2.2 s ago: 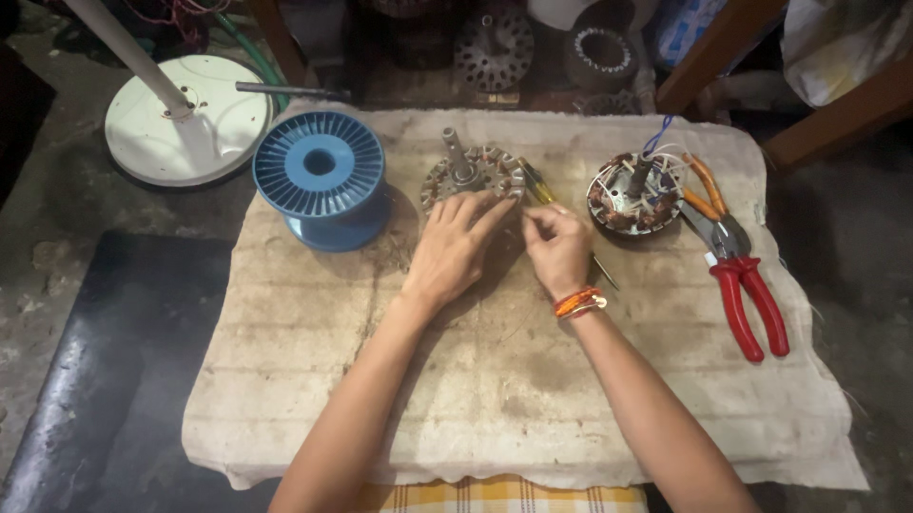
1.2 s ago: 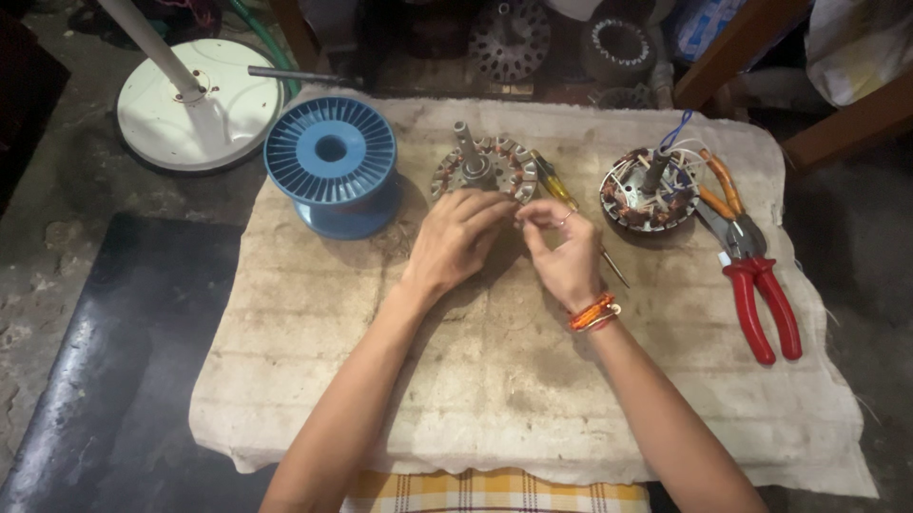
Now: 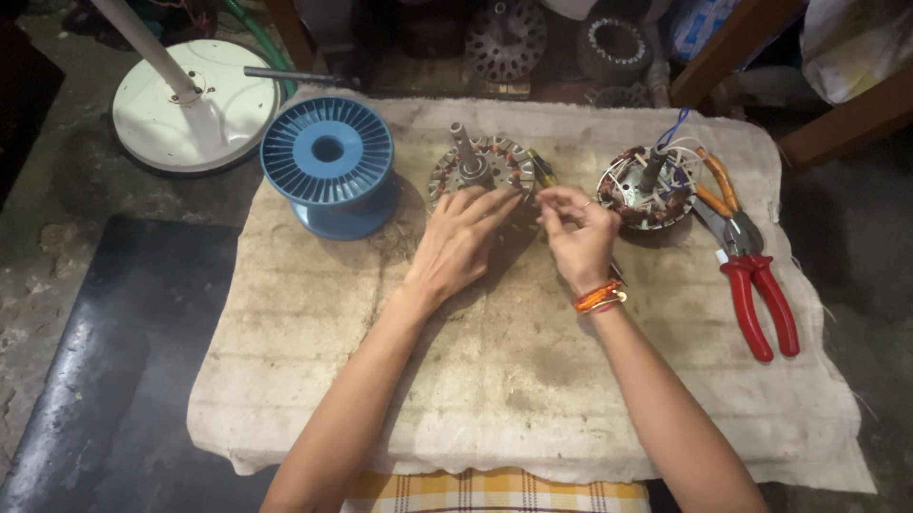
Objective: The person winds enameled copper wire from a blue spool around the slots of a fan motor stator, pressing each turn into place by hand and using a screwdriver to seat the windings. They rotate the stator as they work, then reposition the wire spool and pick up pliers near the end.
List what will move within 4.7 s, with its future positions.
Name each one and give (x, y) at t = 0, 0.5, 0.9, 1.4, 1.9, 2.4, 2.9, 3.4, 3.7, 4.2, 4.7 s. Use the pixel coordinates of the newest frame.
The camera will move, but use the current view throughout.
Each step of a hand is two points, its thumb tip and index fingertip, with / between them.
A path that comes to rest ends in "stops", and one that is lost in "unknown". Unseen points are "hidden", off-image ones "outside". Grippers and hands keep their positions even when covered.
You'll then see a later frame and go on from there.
right hand: (546, 206)/(543, 190) (522, 224)/(534, 224) (522, 231)/(536, 234) (518, 234)/(512, 231) (534, 214)/(541, 199) (555, 206)/(564, 184) (547, 209)/(552, 213) (524, 226)/(537, 223) (518, 234)/(536, 225) (513, 235)/(521, 216) (539, 214)/(547, 180)

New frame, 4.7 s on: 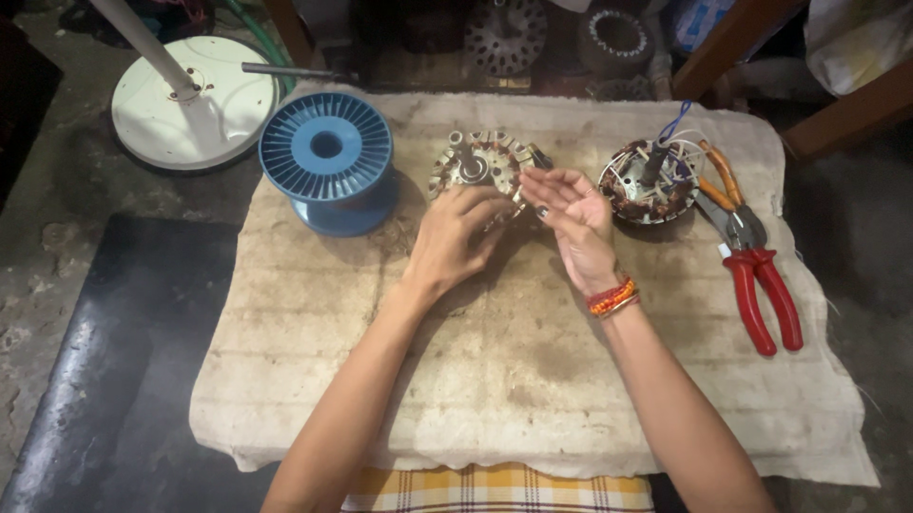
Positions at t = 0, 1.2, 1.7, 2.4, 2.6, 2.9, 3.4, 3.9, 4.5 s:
blue spool of copper wire: (331, 162) (331, 162) (331, 162) (355, 149) (348, 146) (359, 145) (364, 142) (369, 137) (384, 159)
left hand: (500, 230)/(509, 202) (501, 231)/(501, 186) (402, 167)/(424, 158) (372, 161)/(374, 162) (349, 158)/(352, 160) (356, 155)/(351, 149) (371, 162)/(343, 151) (360, 175)/(321, 139) (385, 167)/(381, 131)
right hand: (540, 209)/(548, 175) (537, 209)/(540, 197) (539, 207)/(542, 196) (530, 213)/(530, 202) (530, 212)/(530, 202) (533, 215)/(532, 204) (529, 217)/(522, 208) (504, 235)/(511, 209) (503, 233)/(516, 220)

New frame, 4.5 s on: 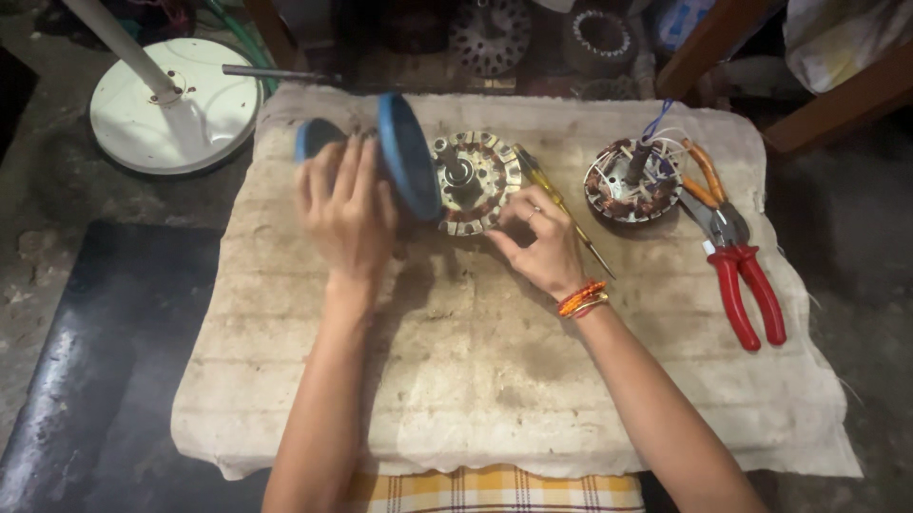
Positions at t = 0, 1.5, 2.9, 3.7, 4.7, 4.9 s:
blue spool of copper wire: (369, 161) (387, 149) (393, 154) (389, 161) (374, 148) (376, 148)
left hand: (371, 169)/(366, 132) (392, 192)/(314, 116) (383, 184)/(359, 147) (355, 177)/(341, 138) (420, 177)/(413, 180) (409, 177)/(413, 169)
right hand: (492, 234)/(504, 220) (419, 206)/(432, 185) (429, 200)/(426, 180) (424, 226)/(424, 193) (634, 210)/(645, 191) (708, 274)/(773, 242)

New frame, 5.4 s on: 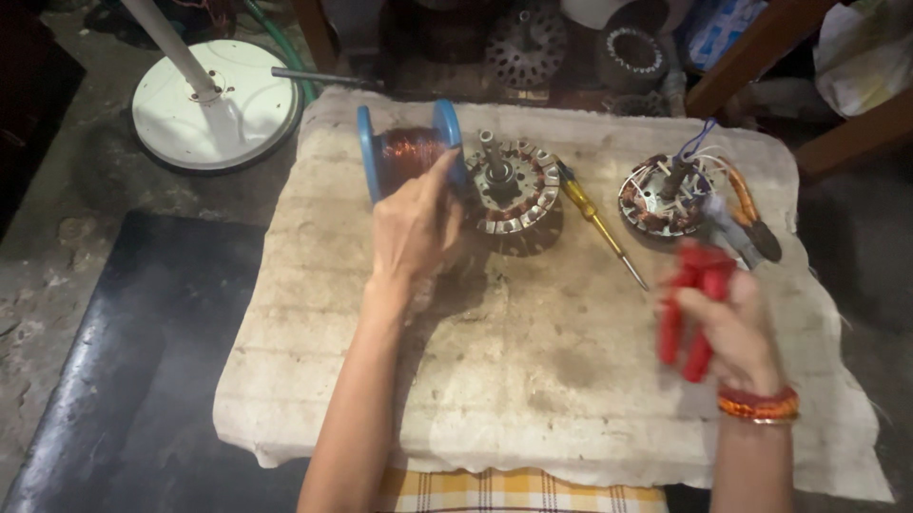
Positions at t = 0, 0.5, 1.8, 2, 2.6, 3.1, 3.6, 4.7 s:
blue spool of copper wire: (412, 157) (415, 156) (407, 169) (406, 167) (408, 168) (406, 167) (407, 169) (367, 147)
red-handled cutting pliers: (700, 281) (514, 203) (490, 212) (491, 212) (556, 186) (807, 210) (716, 244) (716, 244)
left hand: (448, 195)/(448, 150) (470, 184)/(444, 165) (469, 202)/(436, 151) (455, 203)/(434, 149) (473, 194)/(418, 151) (475, 204)/(434, 151) (459, 216)/(432, 154) (320, 163)/(339, 153)
right hand: (677, 289)/(675, 247) (522, 228)/(497, 223) (498, 244)/(514, 209) (501, 237)/(509, 224) (548, 211)/(547, 201) (780, 227)/(795, 222) (656, 195)/(696, 140) (461, 214)/(451, 215)

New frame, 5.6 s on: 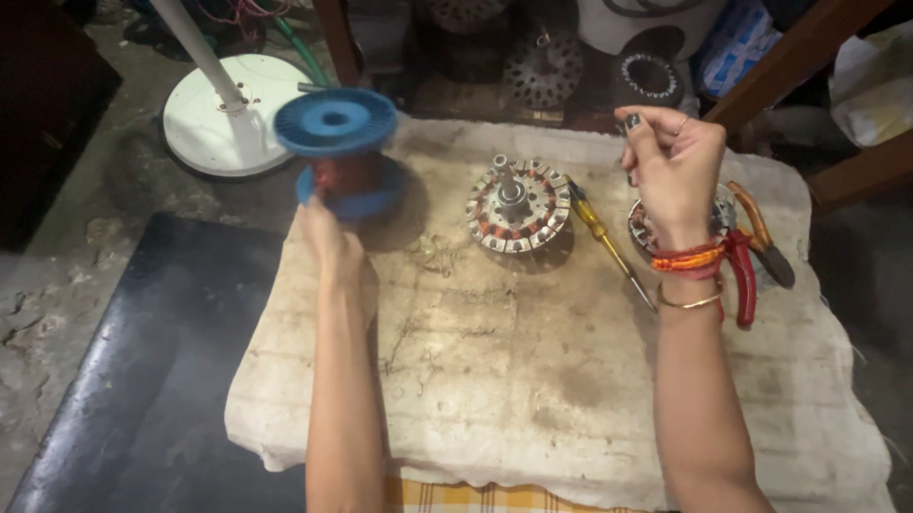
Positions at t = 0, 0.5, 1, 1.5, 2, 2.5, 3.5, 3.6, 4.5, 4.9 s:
left hand: (316, 174)/(323, 157) (334, 201)/(299, 177) (480, 230)/(476, 191) (533, 254)/(560, 223) (533, 250)/(551, 224) (538, 249)/(549, 217) (528, 259)/(534, 215) (529, 258)/(535, 215) (529, 257)/(543, 219) (528, 257)/(544, 216)
right hand: (634, 119)/(617, 114) (656, 148)/(638, 139) (748, 142)/(733, 117) (695, 138)/(677, 108) (585, 229)/(577, 218) (563, 232)/(565, 226) (548, 243)/(550, 239) (551, 238)/(553, 232) (568, 227)/(591, 208) (579, 226)/(592, 220)

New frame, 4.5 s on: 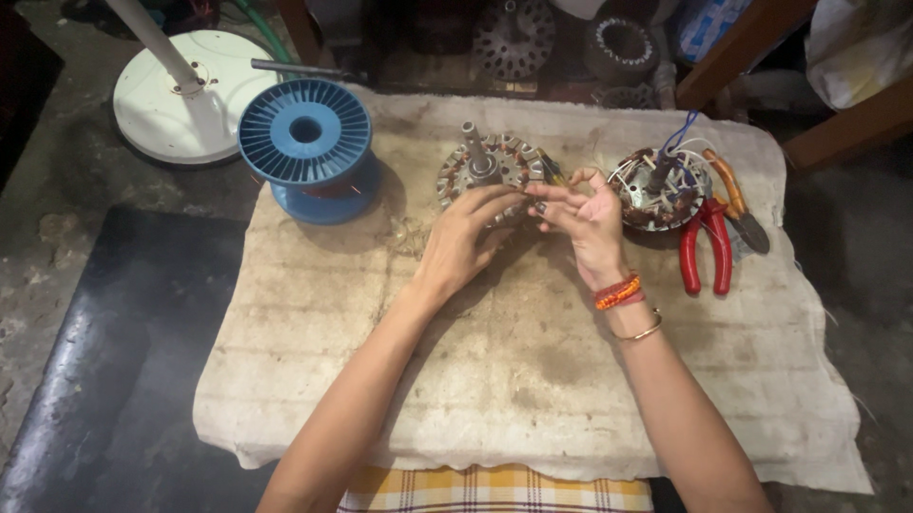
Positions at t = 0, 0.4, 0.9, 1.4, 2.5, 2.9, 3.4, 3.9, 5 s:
right hand: (547, 204)/(569, 183) (558, 201)/(571, 195) (548, 207)/(554, 212) (529, 238)/(545, 224) (547, 205)/(566, 192) (560, 196)/(576, 194) (538, 212)/(551, 213) (525, 222)/(544, 226) (549, 203)/(564, 172)

